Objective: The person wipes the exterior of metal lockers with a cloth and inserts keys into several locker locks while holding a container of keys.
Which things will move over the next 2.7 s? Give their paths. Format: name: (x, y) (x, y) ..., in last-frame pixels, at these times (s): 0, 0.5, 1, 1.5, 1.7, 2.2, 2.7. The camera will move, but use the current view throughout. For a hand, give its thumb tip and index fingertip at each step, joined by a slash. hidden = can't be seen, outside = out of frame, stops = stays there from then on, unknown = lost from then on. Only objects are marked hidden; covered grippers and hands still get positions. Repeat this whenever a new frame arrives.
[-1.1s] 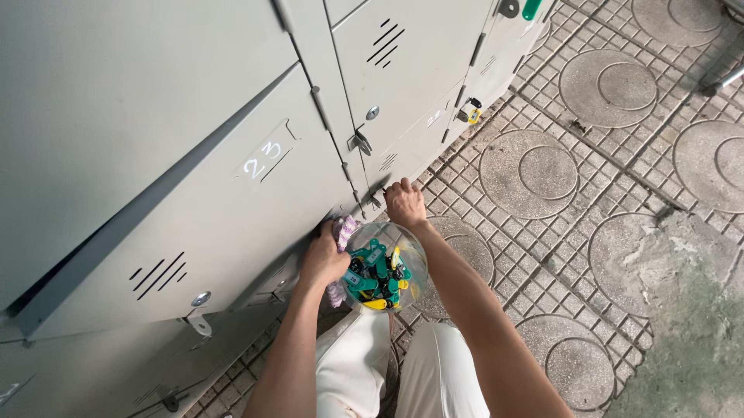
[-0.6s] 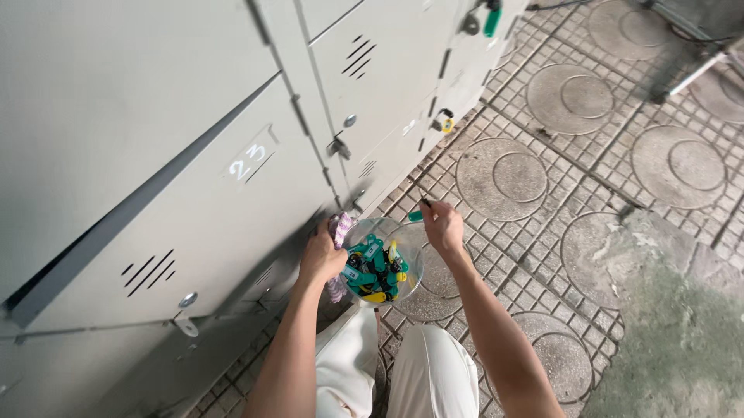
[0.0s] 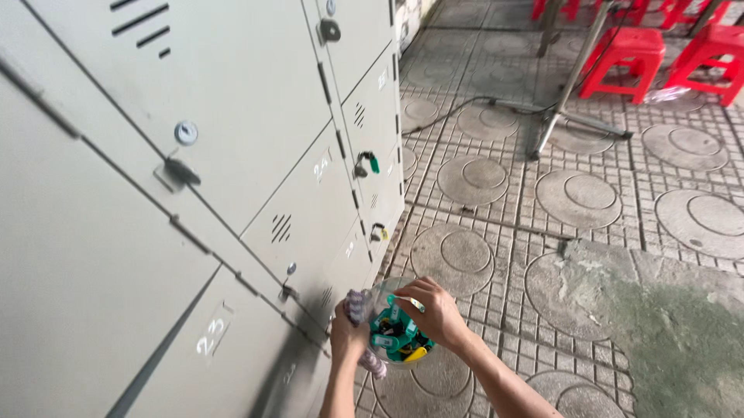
clear plastic container of tagged keys: (401, 324) (449, 276) (442, 256) (460, 237) (451, 225) (466, 247) (447, 254)
purple and white striped cloth: (359, 309) (405, 253) (394, 245) (412, 231) (409, 223) (425, 240) (412, 248)
key with green tag: (369, 160) (369, 160) (384, 147) (412, 148) (451, 166) hidden hidden
key with yellow tag: (380, 231) (380, 231) (380, 231) (380, 231) (380, 231) (380, 231) (408, 217)
left hand: (362, 322)/(350, 299) (414, 274)/(389, 243) (404, 262)/(381, 237) (421, 246)/(394, 225) (421, 238)/(394, 221) (435, 255)/(419, 241) (423, 256)/(397, 251)
right hand: (398, 301)/(397, 293) (421, 206)/(420, 203) (382, 155)/(389, 152) (414, 160)/(423, 160) (452, 177)/(454, 175) (451, 205)/(450, 208) (416, 209)/(421, 211)

